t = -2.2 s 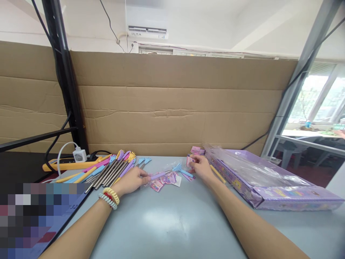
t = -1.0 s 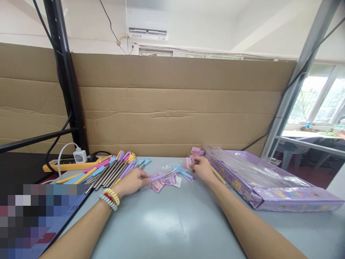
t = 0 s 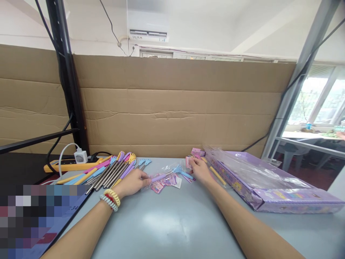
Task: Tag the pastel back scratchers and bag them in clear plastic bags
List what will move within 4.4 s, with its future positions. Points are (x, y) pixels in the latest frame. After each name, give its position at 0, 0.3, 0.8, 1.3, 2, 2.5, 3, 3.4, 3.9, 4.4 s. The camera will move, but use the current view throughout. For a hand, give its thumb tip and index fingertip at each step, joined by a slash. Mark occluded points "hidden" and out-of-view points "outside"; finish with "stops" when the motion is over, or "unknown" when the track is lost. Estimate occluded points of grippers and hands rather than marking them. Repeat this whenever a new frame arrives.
right hand: (190, 160)/(187, 165) (189, 161)/(186, 166) (189, 160)/(187, 165) (188, 162)/(187, 166) (192, 166)/(187, 157) (190, 163)/(188, 159) (190, 165)/(187, 160) (188, 166)/(187, 165) (190, 161)/(191, 161) (194, 162)/(195, 166)

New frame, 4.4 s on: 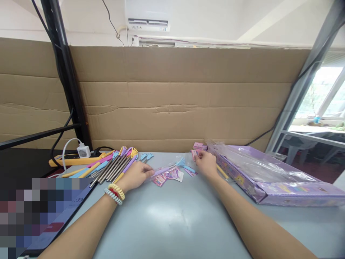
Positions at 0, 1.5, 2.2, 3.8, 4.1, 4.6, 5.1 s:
left hand: (155, 171)/(155, 176) (156, 173)/(154, 179) (156, 174)/(152, 181) (147, 162)/(148, 168) stops

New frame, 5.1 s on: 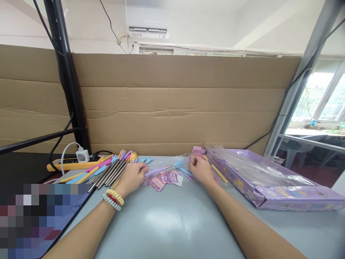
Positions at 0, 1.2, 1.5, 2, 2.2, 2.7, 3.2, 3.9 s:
right hand: (192, 162)/(194, 166) (195, 161)/(194, 159) (199, 160)/(196, 156) (198, 164)/(196, 159) (201, 164)/(196, 157) (197, 165)/(196, 159) (197, 161)/(195, 158) (195, 164)/(195, 160)

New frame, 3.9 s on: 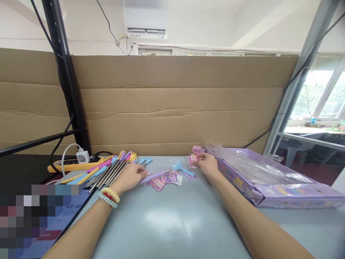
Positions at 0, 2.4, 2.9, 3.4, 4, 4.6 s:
purple and blue back scratcher in clear bag: (163, 173) (165, 175) (165, 175) (165, 175) (157, 178) (155, 177)

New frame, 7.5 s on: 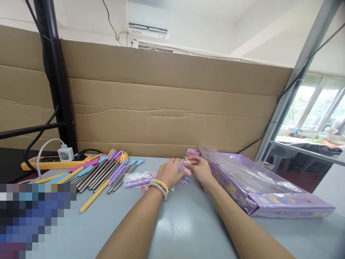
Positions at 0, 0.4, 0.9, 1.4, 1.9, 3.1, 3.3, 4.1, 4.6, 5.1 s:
left hand: (187, 174)/(181, 163) (182, 171)/(179, 168) (179, 167)/(179, 170) (180, 167)/(179, 171) (178, 167)/(177, 170) (181, 167)/(176, 168) (182, 168)/(176, 168) (181, 169)/(177, 167) (181, 168)/(177, 168) (182, 169)/(178, 162)
right hand: (184, 163)/(188, 159) (184, 162)/(186, 162) (183, 167)/(184, 162) (183, 166)/(184, 163) (184, 169)/(185, 165) stops

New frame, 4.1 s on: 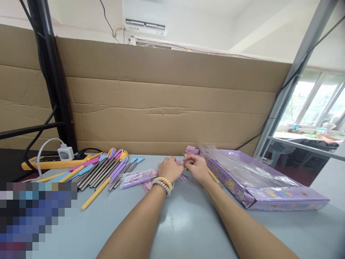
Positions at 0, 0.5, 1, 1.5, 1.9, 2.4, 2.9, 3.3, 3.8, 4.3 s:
purple and blue back scratcher in clear bag: (147, 178) (147, 178) (147, 178) (160, 172) (157, 173) (157, 172) (157, 168) (157, 168) (159, 169) (161, 173)
left hand: (181, 166)/(177, 164) (181, 165)/(177, 165) (182, 165)/(178, 160) (159, 175)/(159, 168) (151, 179)/(146, 174) (150, 177)/(138, 178) (152, 175)/(140, 179) (152, 174)/(141, 178) (154, 176)/(143, 180) (156, 182)/(148, 188)
right hand: (187, 165)/(184, 162) (186, 166)/(183, 163) (187, 165)/(183, 163) (188, 163)/(184, 161) (189, 161)/(184, 160) (190, 160)/(187, 158) (190, 157)/(189, 156) (183, 160)/(183, 157) (179, 161)/(180, 159) (175, 168)/(175, 161)

